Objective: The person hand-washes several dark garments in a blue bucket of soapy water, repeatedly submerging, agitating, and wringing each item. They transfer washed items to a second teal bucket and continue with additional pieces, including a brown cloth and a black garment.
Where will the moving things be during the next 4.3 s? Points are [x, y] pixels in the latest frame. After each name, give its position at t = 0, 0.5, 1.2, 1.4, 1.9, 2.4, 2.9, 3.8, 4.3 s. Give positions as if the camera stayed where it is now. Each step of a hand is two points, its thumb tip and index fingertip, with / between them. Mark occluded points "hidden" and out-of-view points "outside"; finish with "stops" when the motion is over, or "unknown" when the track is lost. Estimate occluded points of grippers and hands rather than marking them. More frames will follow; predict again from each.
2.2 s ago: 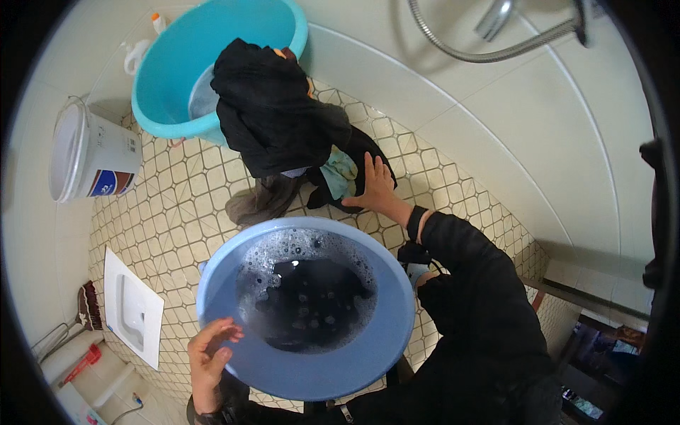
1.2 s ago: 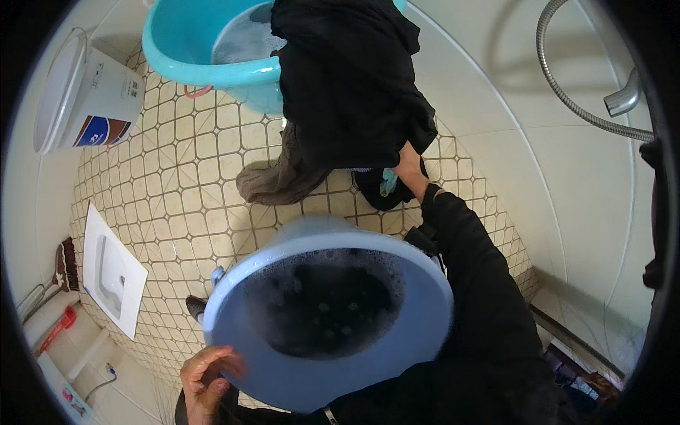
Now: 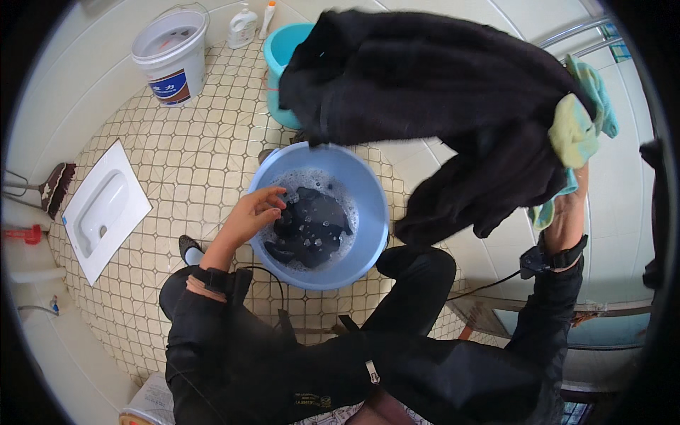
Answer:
brown cloth: [266, 155] [266, 155] [266, 155] [266, 155] [291, 124] [228, 115] [512, 202] [473, 214] [474, 229]
light blue and yellow socks: [576, 130] [343, 201] [309, 203] [312, 206] [316, 225] [339, 208] stops
black garment: [446, 106] [307, 220] [330, 184] [329, 193] [318, 206] [394, 226] stops
left hand: [276, 215]/[283, 191] [287, 235]/[290, 204] [236, 155]/[239, 143] [264, 177]/[278, 159] [260, 167]/[260, 162] [191, 128]/[186, 113] [377, 198]/[372, 171] [353, 255]/[368, 216] [393, 254]/[382, 250]
right hand: [554, 113]/[550, 87] [348, 206]/[351, 183] [320, 260]/[313, 229] [315, 266]/[311, 238] [310, 269]/[318, 267] [322, 224]/[318, 189] [376, 193]/[370, 165] [395, 207]/[368, 197] [459, 202]/[457, 191]

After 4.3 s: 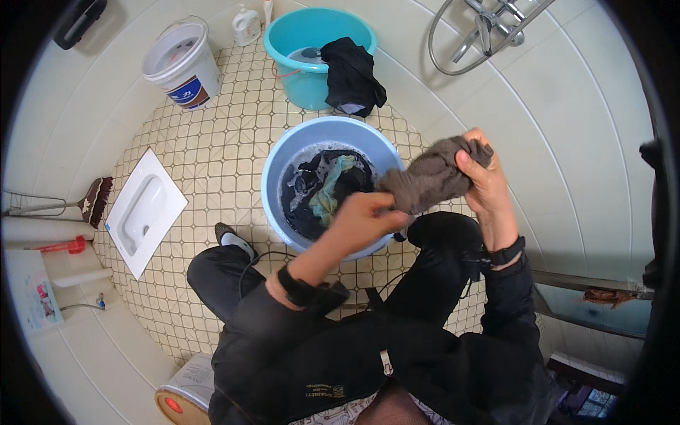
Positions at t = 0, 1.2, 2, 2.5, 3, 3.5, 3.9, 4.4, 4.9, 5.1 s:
brown cloth: [433, 175] [342, 183] [322, 208] [347, 201] [422, 135] [388, 207] [371, 192] [301, 173] [309, 167] [320, 186]
left hand: [399, 220]/[391, 217] [331, 209]/[331, 168] [325, 236]/[313, 194] [347, 231]/[322, 171] [346, 177]/[335, 160] [340, 188]/[325, 163] [330, 208]/[308, 147] [341, 209]/[343, 187] [344, 218]/[352, 193] [357, 217]/[352, 196]
right hand: [461, 157]/[461, 146] [346, 172]/[345, 166] [332, 215]/[331, 204] [341, 191]/[339, 178] [432, 93]/[433, 71] [344, 224]/[346, 155] [341, 188]/[343, 152] [313, 167]/[324, 143] [319, 170]/[324, 155] [322, 179]/[329, 161]

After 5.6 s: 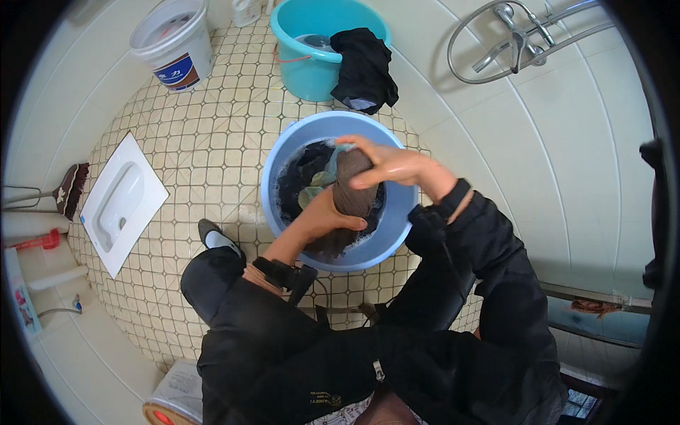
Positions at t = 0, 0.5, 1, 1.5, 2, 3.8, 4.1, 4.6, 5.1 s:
brown cloth: [351, 197] [361, 196] [359, 207] [342, 175] [321, 171] [308, 153] [383, 169] [425, 232] [405, 216]
left hand: [366, 226]/[358, 188] [362, 217]/[374, 192] [375, 205]/[363, 200] [353, 188]/[348, 174] [294, 146]/[312, 144] [333, 166]/[325, 152] [384, 205]/[361, 167] [399, 258]/[402, 223] [393, 247]/[394, 198]
right hand: [349, 187]/[340, 145] [355, 166]/[354, 156] [338, 171]/[344, 161] [361, 135]/[352, 122] [384, 181]/[327, 180] [350, 159]/[350, 134] [373, 179]/[357, 183] [355, 220]/[335, 234] [364, 218]/[341, 236]

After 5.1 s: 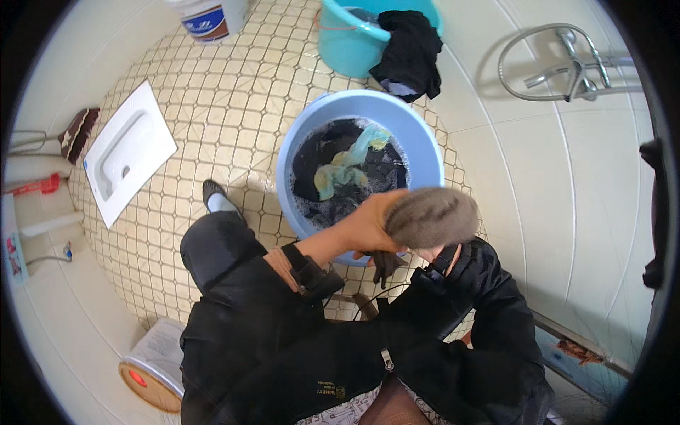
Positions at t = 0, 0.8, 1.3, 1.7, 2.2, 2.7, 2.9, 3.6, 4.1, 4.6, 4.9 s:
brown cloth: [427, 221] [396, 208] [376, 228] [376, 192] [425, 162] [426, 11] [379, 27] [379, 45] [388, 46] stops
light blue and yellow socks: [348, 165] [348, 165] [348, 165] [348, 165] [348, 165] [348, 165] [348, 165] [348, 165] [348, 165] [344, 162] [332, 184]
left hand: [410, 252]/[421, 200] [395, 219]/[409, 224] [400, 214]/[395, 200] [385, 173]/[381, 172] [375, 159]/[377, 152] [351, 178]/[357, 176] [348, 184]/[351, 180] [332, 176]/[338, 172] [328, 163]/[336, 161] [319, 167]/[324, 164] [325, 165]/[326, 165]
right hand: [384, 212]/[354, 226] [408, 179]/[398, 148] [361, 175]/[367, 160] [360, 182]/[401, 137] [433, 172]/[429, 133] [416, 37]/[418, 7] [383, 59]/[373, 31] [373, 50]/[381, 16] [467, 171]/[462, 144] [349, 187]/[347, 155] [348, 194]/[342, 186]

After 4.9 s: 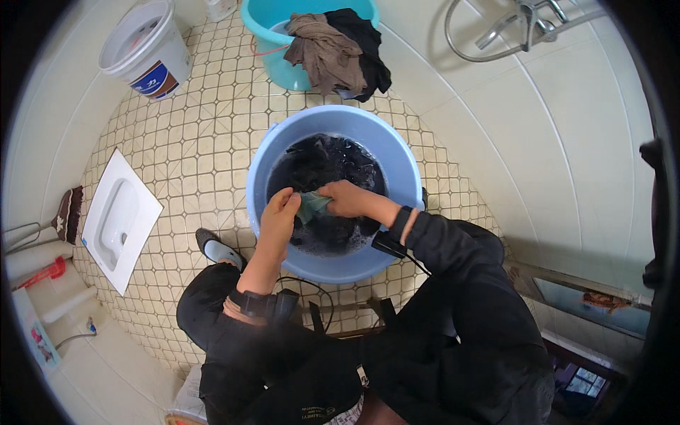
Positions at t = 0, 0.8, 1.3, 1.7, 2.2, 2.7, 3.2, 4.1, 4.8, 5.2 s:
light blue and yellow socks: [311, 205] [287, 191] [314, 178] [322, 185] [331, 191] [323, 200] [393, 85] [348, 28] stops
black garment: [331, 175] [331, 175] [331, 175] [331, 175] [331, 175] [331, 175] [331, 175] [331, 175] [344, 194] [378, 179]
left hand: [295, 193]/[297, 191] [286, 181]/[302, 179] [310, 180]/[295, 161] [320, 193]/[319, 176] [315, 179]/[323, 183] [299, 166]/[294, 168] [315, 187]/[320, 190] [292, 183]/[296, 180] [304, 193]/[306, 187] [322, 199]/[295, 151]
right hand: [328, 211]/[321, 205] [293, 202]/[294, 182] [312, 173]/[305, 180] [301, 184]/[305, 193] [334, 192]/[340, 170] [352, 212]/[344, 196] [398, 74]/[397, 75] [353, 160]/[345, 139] [363, 181]/[366, 172] [447, 190]/[442, 138]

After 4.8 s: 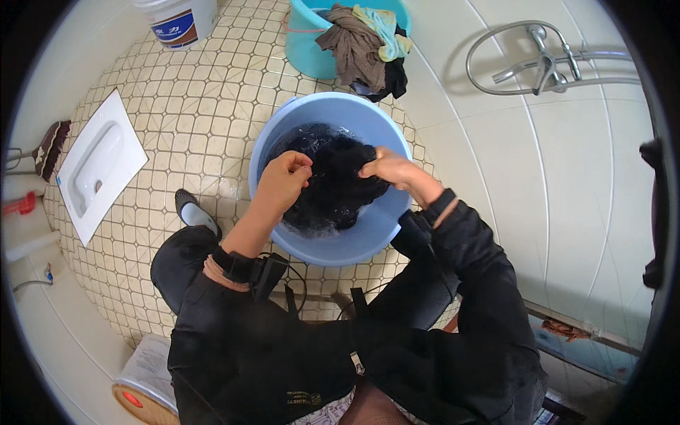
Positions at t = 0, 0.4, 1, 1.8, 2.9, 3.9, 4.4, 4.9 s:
black garment: [342, 181] [394, 167] [348, 184] [483, 162] [362, 211] [341, 185] [356, 202] [349, 206]
left hand: [308, 169]/[310, 164] [322, 180]/[308, 127] [331, 170]/[325, 150] [600, 85]/[586, 67] [331, 169]/[324, 158] [344, 222]/[364, 192] [361, 227]/[372, 205] [373, 220]/[356, 197]
right hand: [362, 173]/[365, 166] [457, 186]/[459, 144] [392, 184]/[378, 165] [436, 172]/[435, 123] [394, 230]/[401, 206] [380, 144]/[372, 126] [341, 167]/[349, 154] [338, 171]/[357, 159]

